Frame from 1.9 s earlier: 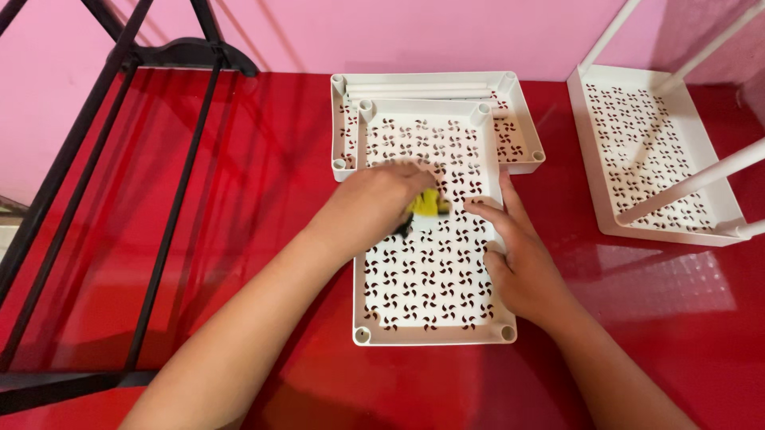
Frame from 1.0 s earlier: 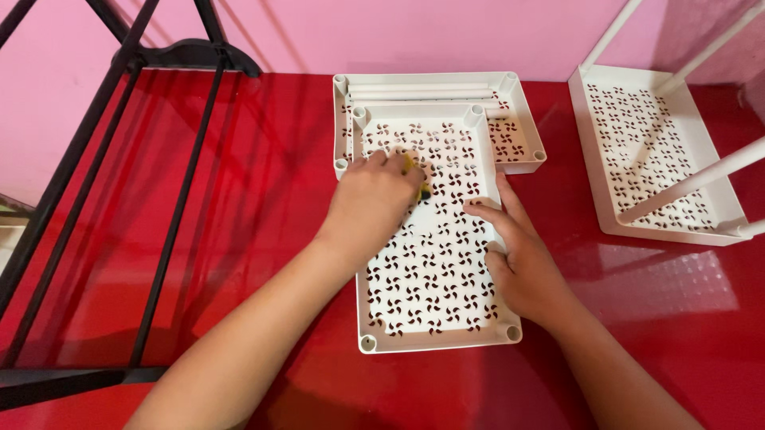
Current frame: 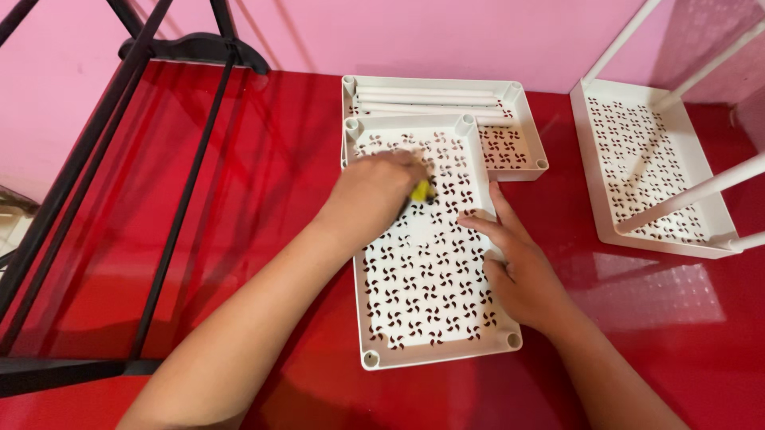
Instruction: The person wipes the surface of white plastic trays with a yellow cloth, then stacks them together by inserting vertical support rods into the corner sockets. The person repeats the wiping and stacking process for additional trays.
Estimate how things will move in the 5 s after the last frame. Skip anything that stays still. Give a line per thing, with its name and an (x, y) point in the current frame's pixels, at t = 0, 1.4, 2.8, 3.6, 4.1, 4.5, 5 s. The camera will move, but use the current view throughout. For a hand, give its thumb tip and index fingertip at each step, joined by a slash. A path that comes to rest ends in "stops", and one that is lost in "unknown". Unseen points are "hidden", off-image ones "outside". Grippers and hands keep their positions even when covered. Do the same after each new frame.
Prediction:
white perforated plastic tray: (426, 239) (406, 250) (407, 247) (426, 227) (430, 223) stops
yellow and black cloth: (417, 190) (412, 177) (430, 207) (447, 225) (443, 238) (444, 251) (439, 261)
left hand: (404, 187)/(425, 175) (395, 173)/(407, 161) (407, 207)/(436, 197) (425, 223)/(458, 216) (421, 241)/(451, 233) (426, 252)/(452, 247) (431, 274)/(454, 267)
right hand: (493, 264)/(459, 223) (482, 263)/(447, 229) (492, 255)/(464, 213) (502, 249)/(486, 203) (501, 244)/(489, 199) stops

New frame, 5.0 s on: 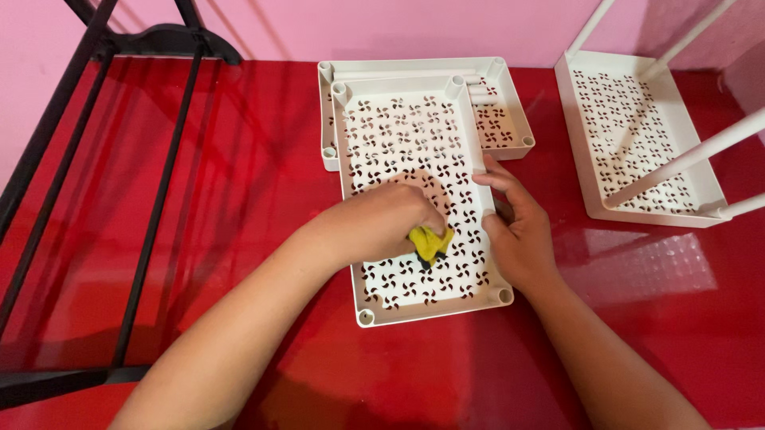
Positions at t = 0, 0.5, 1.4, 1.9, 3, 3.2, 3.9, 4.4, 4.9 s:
white perforated plastic tray: (416, 202) (416, 202) (412, 201) (407, 204) (404, 209) (404, 211) (400, 213) (396, 219) (395, 224)
yellow and black cloth: (428, 244) (432, 274) (476, 293) (462, 268) (441, 213) (456, 246) (443, 245) (440, 237) (423, 202)
left hand: (421, 257)/(443, 249) (419, 277)/(451, 276) (468, 277)/(477, 277) (442, 258)/(469, 265) (437, 232)/(451, 221) (438, 246)/(459, 245) (420, 251)/(447, 248) (425, 241)/(447, 238) (420, 212)/(436, 213)
right hand: (489, 220)/(474, 178) (490, 219)/(476, 178) (488, 205)/(479, 170) (482, 205)/(478, 165) (480, 208)/(472, 172) (481, 210)/(472, 173) (477, 212)/(468, 177) (472, 214)/(466, 178) (473, 218)/(465, 182)

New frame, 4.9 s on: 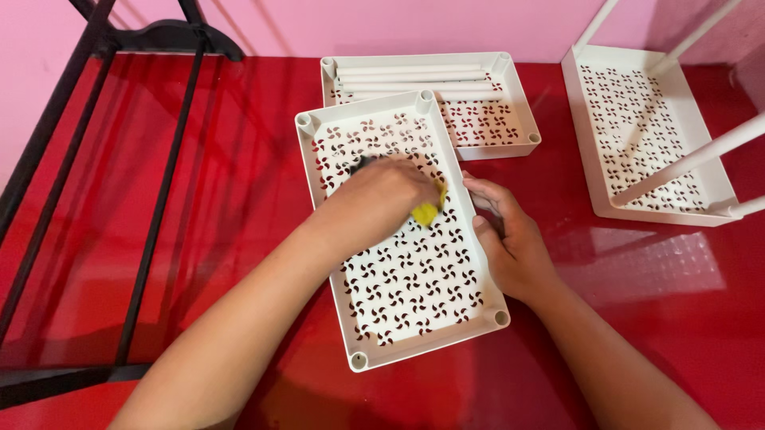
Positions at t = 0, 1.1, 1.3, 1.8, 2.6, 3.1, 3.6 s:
white perforated plastic tray: (396, 226) (390, 234) (391, 233) (386, 237) (380, 241) (379, 240) (388, 236)
yellow and black cloth: (424, 204) (414, 173) (419, 202) (395, 148) (400, 145) (420, 173) (443, 206)
left hand: (422, 214)/(438, 215) (397, 178)/(421, 160) (406, 211)/(421, 206) (378, 168)/(401, 129) (394, 162)/(396, 129) (421, 189)/(422, 161) (432, 221)/(444, 189)
right hand: (475, 220)/(468, 184) (471, 224)/(460, 189) (469, 225)/(460, 188) (465, 227)/(454, 192) (460, 233)/(450, 193) (462, 239)/(457, 181) (467, 235)/(471, 171)

